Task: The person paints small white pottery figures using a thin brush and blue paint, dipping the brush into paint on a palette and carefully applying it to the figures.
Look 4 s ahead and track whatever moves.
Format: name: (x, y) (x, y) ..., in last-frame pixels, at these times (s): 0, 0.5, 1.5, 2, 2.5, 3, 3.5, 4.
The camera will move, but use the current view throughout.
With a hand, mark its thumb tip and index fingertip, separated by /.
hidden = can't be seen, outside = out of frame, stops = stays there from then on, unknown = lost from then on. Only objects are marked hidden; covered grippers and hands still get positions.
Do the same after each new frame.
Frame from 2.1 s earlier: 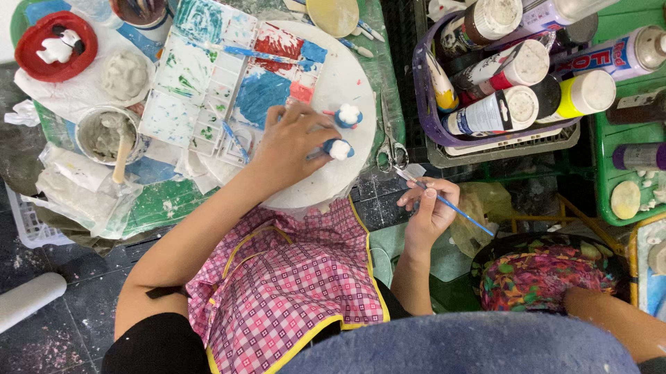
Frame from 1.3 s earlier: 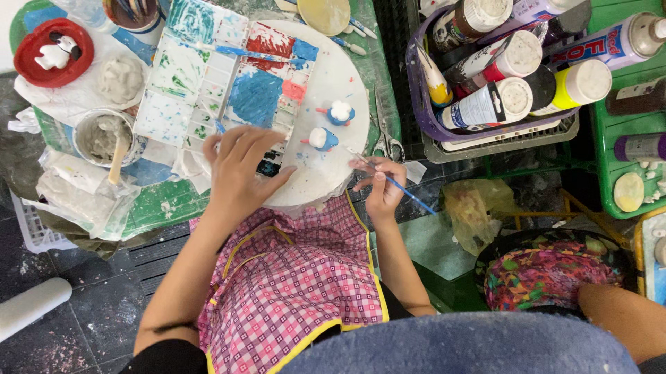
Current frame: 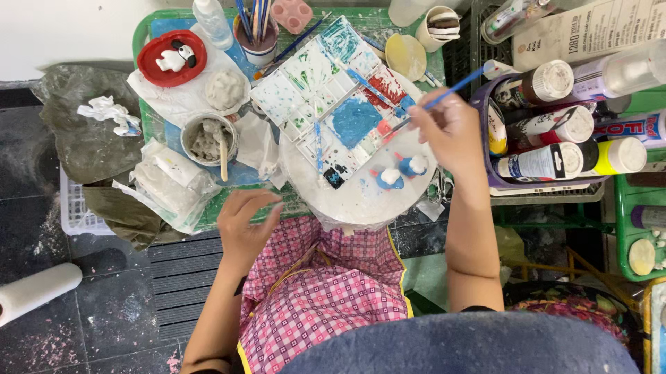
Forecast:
blue-handled paintbrush: (439, 99) (370, 85) (433, 145) (414, 132) (412, 120) (421, 115) (416, 109) (360, 16)
left hand: (280, 203)/(276, 198) (298, 201)/(296, 192) (331, 210)/(329, 200) (333, 204)/(334, 199) (333, 204)/(333, 200) (333, 204)/(333, 200) (333, 203)/(333, 200) (325, 211)/(319, 200)
right hand: (413, 110)/(419, 109) (357, 96)/(367, 98) (417, 151)/(425, 146) (401, 145)/(402, 140) (397, 132)/(400, 130) (402, 126)/(408, 126) (398, 119)/(405, 121) (345, 20)/(349, 17)

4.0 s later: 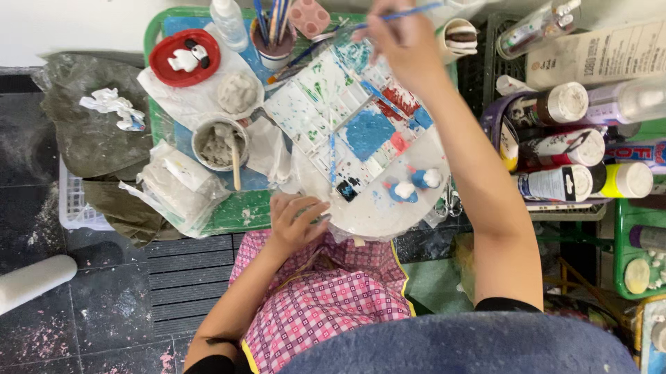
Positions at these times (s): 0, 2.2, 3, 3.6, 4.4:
blue-handled paintbrush: (385, 18) hidden (331, 38) (344, 39) (331, 33)
left hand: (331, 215)/(327, 205) (311, 208)/(305, 195) (301, 199)/(298, 198) (288, 197)/(284, 199) (293, 197)/(286, 197)

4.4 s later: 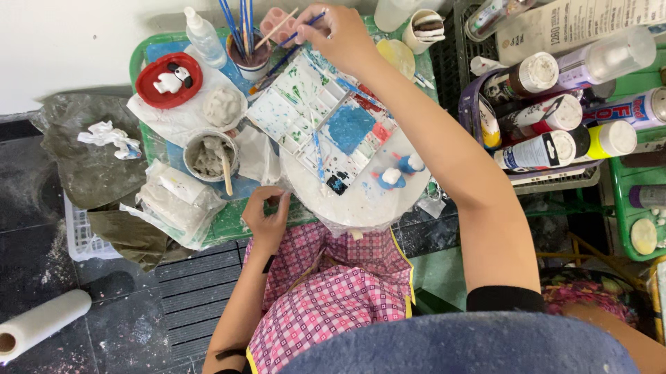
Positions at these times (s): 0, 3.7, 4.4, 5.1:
blue-handled paintbrush: (300, 30) (246, 42) stops
thin wooden-handled paintbrush: (276, 28) hidden hidden (343, 211)
crumpled white tissue: (257, 156) (257, 156) (247, 219) (283, 215)
left hand: (286, 192)/(279, 193) (286, 199)/(261, 183) (245, 217)/(231, 209) (271, 219)/(272, 200)

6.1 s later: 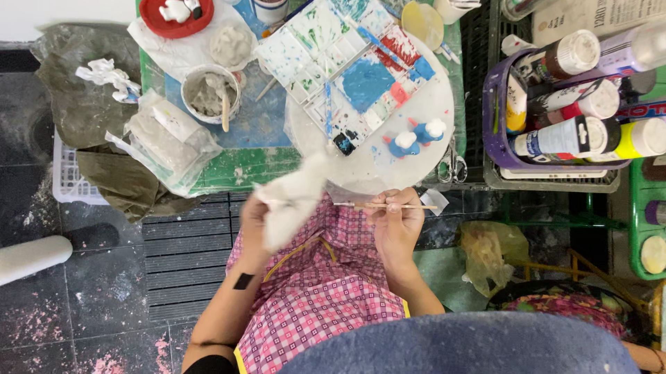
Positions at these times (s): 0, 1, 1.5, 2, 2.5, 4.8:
thin wooden-handled paintbrush: (385, 206) (396, 230) (373, 232) (371, 213) (369, 212) hidden
crumpled white tissue: (292, 199) (269, 199) (311, 205) (321, 198) (307, 208) (278, 164)
left hand: (289, 205)/(283, 187) (287, 207)/(280, 194) (322, 212)/(317, 200) (322, 218)/(312, 200) (316, 202)/(306, 181) (266, 166)/(262, 151)
right hand: (393, 203)/(392, 204) (399, 228)/(400, 228) (367, 226)/(379, 229) (376, 210)/(379, 211) (363, 212)/(376, 212) outside

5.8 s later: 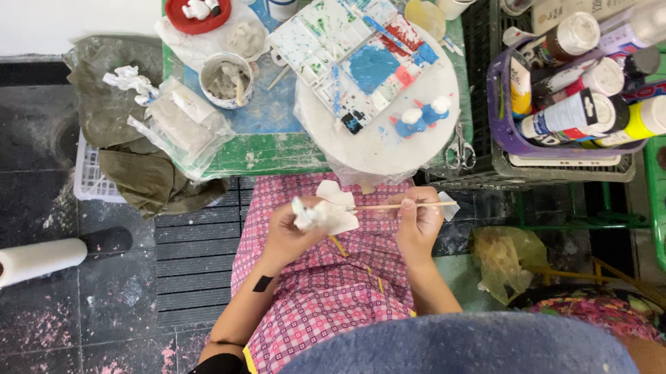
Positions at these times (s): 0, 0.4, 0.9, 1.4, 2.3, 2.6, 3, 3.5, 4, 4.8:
thin wooden-handled paintbrush: (401, 206) (390, 218) (469, 185) (489, 54) (492, 47) (478, 37) (483, 36) (488, 39) (559, 138) (476, 163)
crumpled white tissue: (327, 212) (320, 213) (284, 166) (287, 116) (291, 111) (291, 110) (292, 109) (292, 110) (298, 119) (298, 119)
left hand: (328, 229)/(323, 205) (322, 226)/(316, 213) (280, 171)/(261, 155) (293, 140)/(267, 116) (290, 142)/(270, 120) (290, 143)/(270, 120) (290, 143)/(270, 120) (290, 144)/(269, 121) (283, 145)/(263, 122) (416, 150)/(402, 105)
right hand: (407, 199)/(408, 199) (397, 210)/(396, 212) (462, 170)/(463, 171) (485, 46)/(488, 48) (477, 39)/(481, 45) (470, 30)/(477, 35) (475, 28)/(481, 34) (478, 35)/(484, 35) (559, 132)/(551, 134) (477, 156)/(468, 158)

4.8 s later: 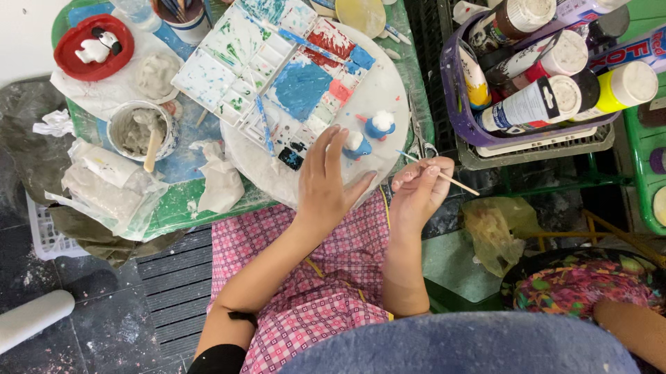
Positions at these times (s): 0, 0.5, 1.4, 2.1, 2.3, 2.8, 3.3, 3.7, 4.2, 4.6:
blue and white pottery figure: (356, 144) (361, 141) (332, 158) (327, 161) stops
thin wooden-handled paintbrush: (437, 172) (438, 171) (414, 186) (401, 198) (402, 196) (409, 195) (405, 197) (408, 194) stops
left hand: (370, 172)/(342, 132) (374, 151)/(353, 122) (330, 175)/(334, 144) (329, 177)/(319, 146) (329, 180)/(316, 145) (332, 183)/(320, 141) (331, 182)/(313, 135) stops
right hand: (436, 166)/(429, 166) (441, 166)/(428, 167) (405, 181)/(402, 178) (380, 189)/(382, 182) (384, 189)/(385, 182) (391, 187)/(390, 182) (381, 188)/(383, 182) (384, 185)/(386, 178) stops

